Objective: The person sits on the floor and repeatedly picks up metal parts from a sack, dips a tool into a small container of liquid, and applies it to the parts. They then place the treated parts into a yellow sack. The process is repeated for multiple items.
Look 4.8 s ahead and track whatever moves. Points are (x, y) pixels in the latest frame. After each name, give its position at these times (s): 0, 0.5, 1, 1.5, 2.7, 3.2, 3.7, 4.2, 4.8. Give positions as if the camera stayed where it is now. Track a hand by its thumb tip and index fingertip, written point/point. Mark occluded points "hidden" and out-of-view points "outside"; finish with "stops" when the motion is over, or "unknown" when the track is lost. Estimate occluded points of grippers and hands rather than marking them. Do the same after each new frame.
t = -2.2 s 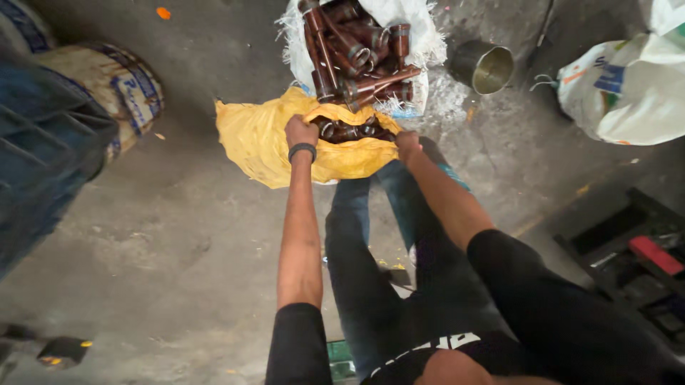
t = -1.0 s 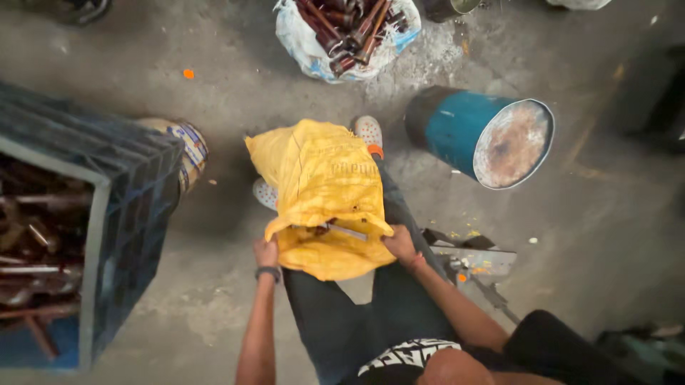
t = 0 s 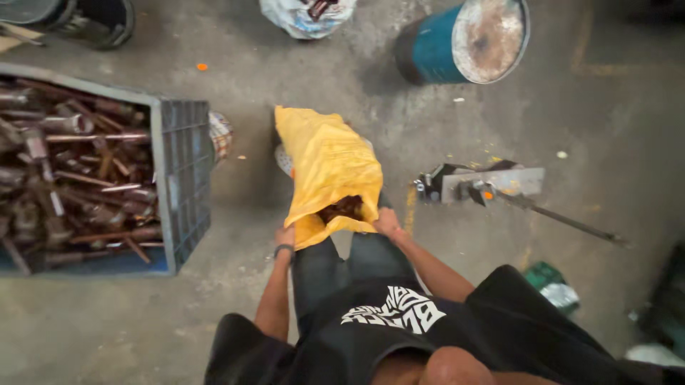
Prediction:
yellow sack of metal parts: (330, 173) (342, 170) (340, 158) (337, 159) (340, 165) (319, 127) (288, 38) (249, 23) outside
left hand: (293, 213)/(291, 218) (318, 196)/(309, 199) (381, 197)/(347, 182) (343, 195)/(339, 189) (341, 169)/(325, 171) (289, 115)/(295, 112) (252, 22)/(263, 31) outside outside
right hand: (366, 215)/(372, 213) (387, 216)/(389, 215) (362, 206)/(359, 201) (357, 176)/(351, 177) (351, 199)/(351, 204) (339, 134)/(331, 129) (312, 19)/(304, 16) (251, 14)/(245, 12) outside

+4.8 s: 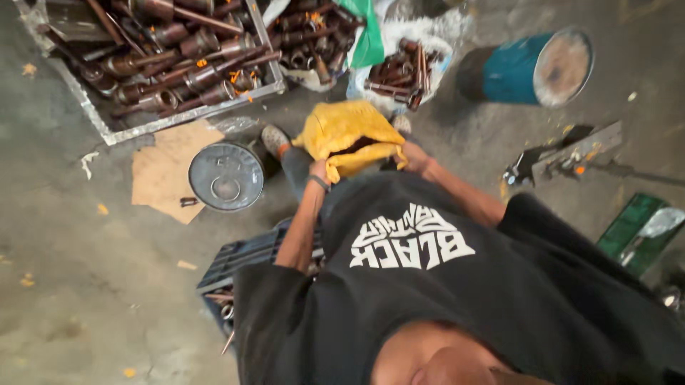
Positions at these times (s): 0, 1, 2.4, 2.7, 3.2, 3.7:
yellow sack of metal parts: (349, 137) (323, 123) (322, 148) stops
frayed white sack of metal parts: (405, 71) (405, 71) (405, 84) (406, 84) (397, 97) (398, 96)
left hand: (328, 142)/(333, 143) (315, 145)/(309, 152) (390, 128)/(388, 127) (395, 125)/(392, 126) (396, 135)/(393, 135) (409, 128)/(404, 127)
right hand: (385, 148)/(380, 148) (456, 117)/(449, 121) (440, 83)/(439, 83) (446, 94)/(446, 96) (432, 94)/(433, 95) (451, 106)/(440, 107)

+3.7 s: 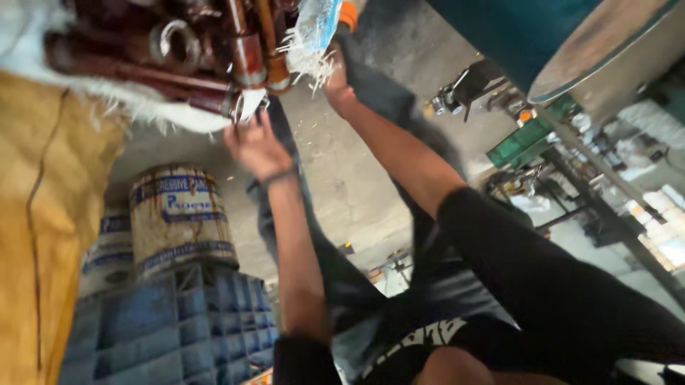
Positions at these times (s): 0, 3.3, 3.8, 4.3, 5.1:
frayed white sack of metal parts: (177, 56) (144, 39) (155, 36) (161, 59) (50, 88)
left hand: (241, 124)/(232, 110) (230, 146)/(228, 140) (281, 87)/(288, 62) (281, 75)/(299, 82) (211, 94)/(217, 96)

